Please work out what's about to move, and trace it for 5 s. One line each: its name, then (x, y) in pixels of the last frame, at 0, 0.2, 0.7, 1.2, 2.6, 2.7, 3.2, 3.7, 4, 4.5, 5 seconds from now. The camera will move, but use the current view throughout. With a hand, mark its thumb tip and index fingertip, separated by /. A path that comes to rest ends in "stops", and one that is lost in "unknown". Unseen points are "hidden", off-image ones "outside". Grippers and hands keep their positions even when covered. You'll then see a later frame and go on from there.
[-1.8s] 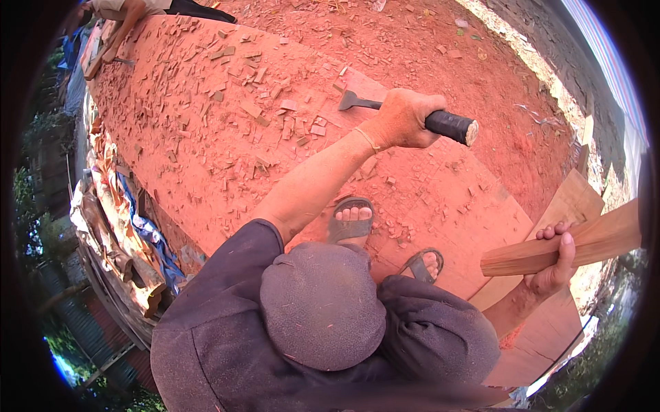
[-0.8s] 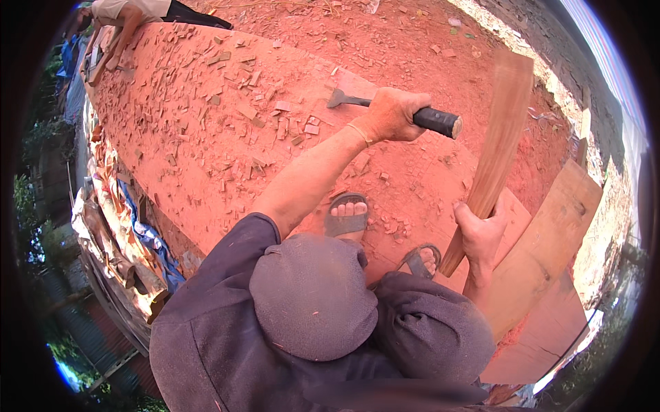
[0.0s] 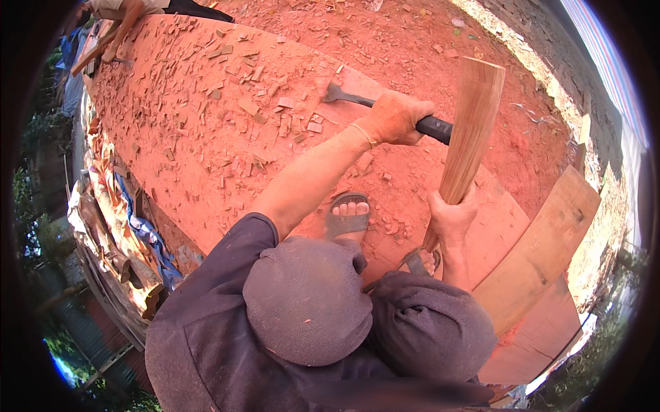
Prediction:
wide chisel with black handle: (394, 112) (385, 126) (406, 100) (405, 100) (391, 136) (391, 132) (394, 136) (393, 136) (391, 136) (386, 138) (387, 128)
long wooden club mallet: (466, 149) (494, 185) (559, 230) (556, 209) (562, 227) (571, 236) (587, 271) (560, 242) (471, 160) (467, 173) (464, 170)
left hand: (422, 126)/(419, 119) (413, 143)/(413, 134) (436, 111)/(434, 102) (435, 112)/(431, 104) (418, 151)/(417, 143) (422, 144)/(419, 136) (424, 152)/(421, 144) (422, 150)/(417, 142) (421, 148)/(416, 141) (417, 151)/(414, 144) (417, 140)/(414, 133)
right hand: (453, 182)/(464, 181) (458, 210)/(465, 208) (558, 211)/(558, 202) (562, 188)/(566, 178) (534, 224)/(539, 216) (556, 228)/(560, 218) (610, 281)/(616, 254) (533, 234)/(547, 216) (440, 205)/(453, 195) (440, 208)/(452, 200) (434, 203)/(445, 199)

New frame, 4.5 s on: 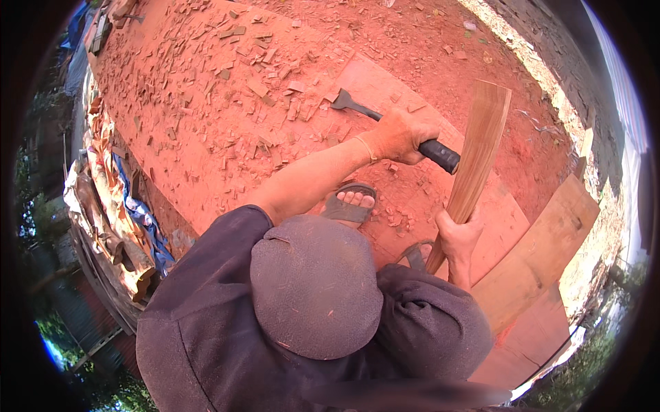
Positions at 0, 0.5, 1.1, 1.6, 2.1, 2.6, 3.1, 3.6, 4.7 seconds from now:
wide chisel with black handle: (396, 129) (398, 119) (390, 126) (394, 116) (396, 112) (394, 112) (392, 111) (389, 126) (385, 124)
long wooden club mallet: (473, 170) (472, 167) (471, 175) (566, 258) (555, 241) (550, 228) (544, 221) (505, 204) (551, 251)
left hand: (425, 144)/(423, 137) (427, 133)/(424, 126) (416, 145)/(414, 138) (423, 129)/(419, 122) (423, 124)/(421, 117) (424, 125)/(420, 117) (423, 123)/(419, 116) (414, 144)/(413, 136) (411, 139)/(408, 132)
right hand: (445, 202)/(457, 195) (440, 197)/(450, 194) (440, 208)/(449, 206) (583, 250)/(585, 235) (549, 222)/(556, 213) (546, 210)/(550, 200) (523, 210)/(525, 204) (470, 219)/(477, 218) (531, 223)/(540, 211)

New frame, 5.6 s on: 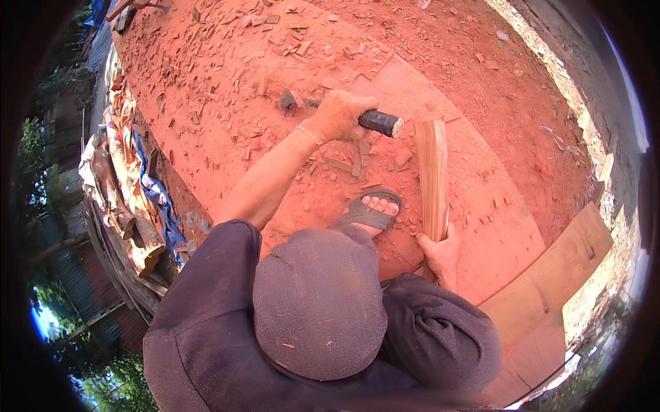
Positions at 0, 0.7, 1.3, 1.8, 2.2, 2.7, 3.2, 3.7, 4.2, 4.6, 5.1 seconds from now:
wide chisel with black handle: (340, 110) (404, 156) (406, 150) (392, 154) (400, 135) (401, 147) (400, 139) (399, 138) (385, 140) (406, 122) (449, 117)
long wooden club mallet: (434, 194) (550, 265) (528, 221) (484, 211) (543, 245) (518, 247) (550, 275) (550, 234) (499, 212) (503, 242) (506, 241)
left hand: (374, 132)/(379, 120) (424, 180)/(427, 172) (427, 175)/(430, 164) (412, 182)/(416, 173) (425, 152)/(424, 138) (421, 173)/(426, 163) (425, 164)/(425, 154) (424, 162)/(426, 152) (409, 162)/(414, 149) (442, 138)/(442, 130) (476, 149)/(478, 136)
right hand: (425, 233)/(435, 223) (514, 270)/(522, 264) (480, 249)/(493, 237) (457, 246)/(464, 241) (512, 242)/(518, 238) (490, 254)/(493, 252) (536, 265)/(537, 258) (506, 235)/(517, 226) (465, 230)/(473, 229) (477, 248)/(479, 250) (481, 248)/(480, 249)

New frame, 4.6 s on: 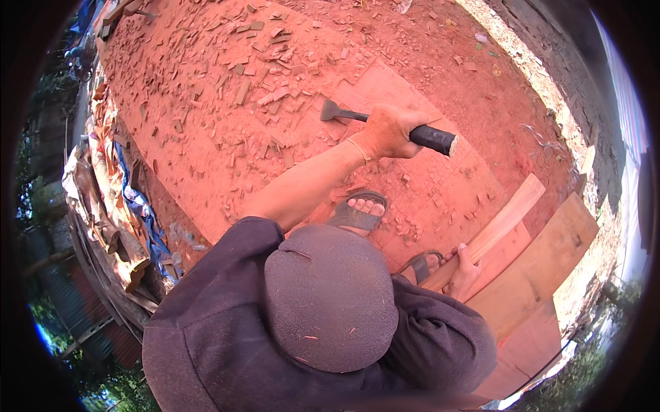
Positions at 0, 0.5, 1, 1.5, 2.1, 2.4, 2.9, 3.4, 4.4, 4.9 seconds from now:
wide chisel with black handle: (389, 125) (431, 118) (430, 103) (432, 103) (428, 103) (421, 107) (405, 104) (430, 121) (440, 97) (437, 97)
long wooden club mallet: (489, 236) (491, 235) (543, 248) (543, 216) (548, 225) (483, 175) (465, 166) (471, 209) (530, 207) (532, 169)
left hand: (424, 139)/(425, 131) (458, 147)/(460, 135) (457, 120)/(456, 112) (459, 121)/(459, 112) (456, 120)/(456, 114) (448, 124)/(448, 118) (426, 128)/(430, 119) (453, 146)/(453, 137) (460, 115)/(464, 106) (453, 108)/(455, 101)
right hand: (463, 243)/(466, 245) (467, 243)/(467, 244) (527, 247)/(529, 237) (507, 221)/(517, 215) (520, 215)/(525, 212) (463, 193)/(471, 193) (455, 201)/(463, 195) (443, 230)/(451, 226) (510, 198)/(515, 193) (504, 177)/(507, 177)

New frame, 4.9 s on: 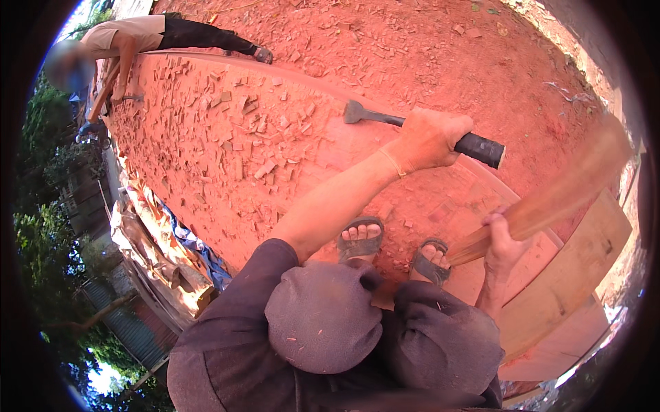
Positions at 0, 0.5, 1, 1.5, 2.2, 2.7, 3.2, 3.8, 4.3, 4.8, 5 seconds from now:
wide chisel with black handle: (425, 131) (418, 137) (409, 126) (414, 122) (404, 116) (400, 137) (388, 145) (398, 168) (276, 153) (338, 100) (289, 135)
long wooden club mallet: (544, 203) (569, 234) (499, 168) (572, 256) (510, 170) (587, 266) (574, 260) (562, 255) (557, 249) (564, 269) (561, 269)
left hand: (447, 138)/(447, 131) (450, 154)/(450, 144) (446, 140)/(443, 132) (447, 131)/(445, 123) (435, 124)/(434, 116) (431, 155)/(429, 145) (419, 174)/(415, 161) (434, 199)/(432, 188) (308, 118)/(291, 121) (373, 77)/(356, 72) (323, 105)/(310, 105)
right hand: (509, 219)/(514, 215) (530, 247)/(537, 239) (481, 222)/(499, 211) (580, 236)/(593, 221) (483, 212)/(492, 206) (602, 255)/(606, 239) (558, 251)/(572, 229) (538, 252)/(542, 236) (526, 256)/(533, 237) (539, 270)/(543, 249) (536, 271)/(538, 251)

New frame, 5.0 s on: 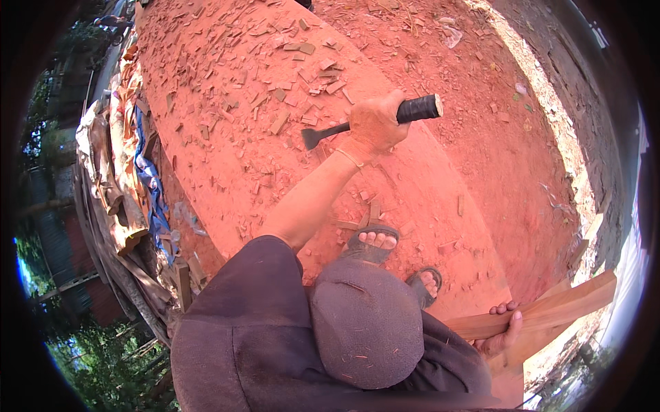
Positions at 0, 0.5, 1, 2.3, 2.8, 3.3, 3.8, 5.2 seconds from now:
wide chisel with black handle: (371, 121) (461, 178) (447, 195) hidden hidden (454, 126) (422, 206) (421, 221)
long wooden club mallet: (536, 315) (534, 299) (523, 260) (479, 255) (475, 312) (443, 266) (442, 301) (461, 298)
left hand: (418, 115)/(410, 108) (490, 210)/(493, 197) (469, 209)/(471, 201) outside (482, 28)/(469, 13) (492, 151)/(489, 132) (437, 241)/(443, 233) (431, 253)/(436, 244)
right hand: (519, 312)/(519, 300) (507, 297)/(511, 285) (495, 269)/(495, 262) (436, 290)/(453, 287) (418, 321)/(430, 326) (391, 290)/(410, 288) (404, 308)/(406, 309) (406, 325)/(421, 325)

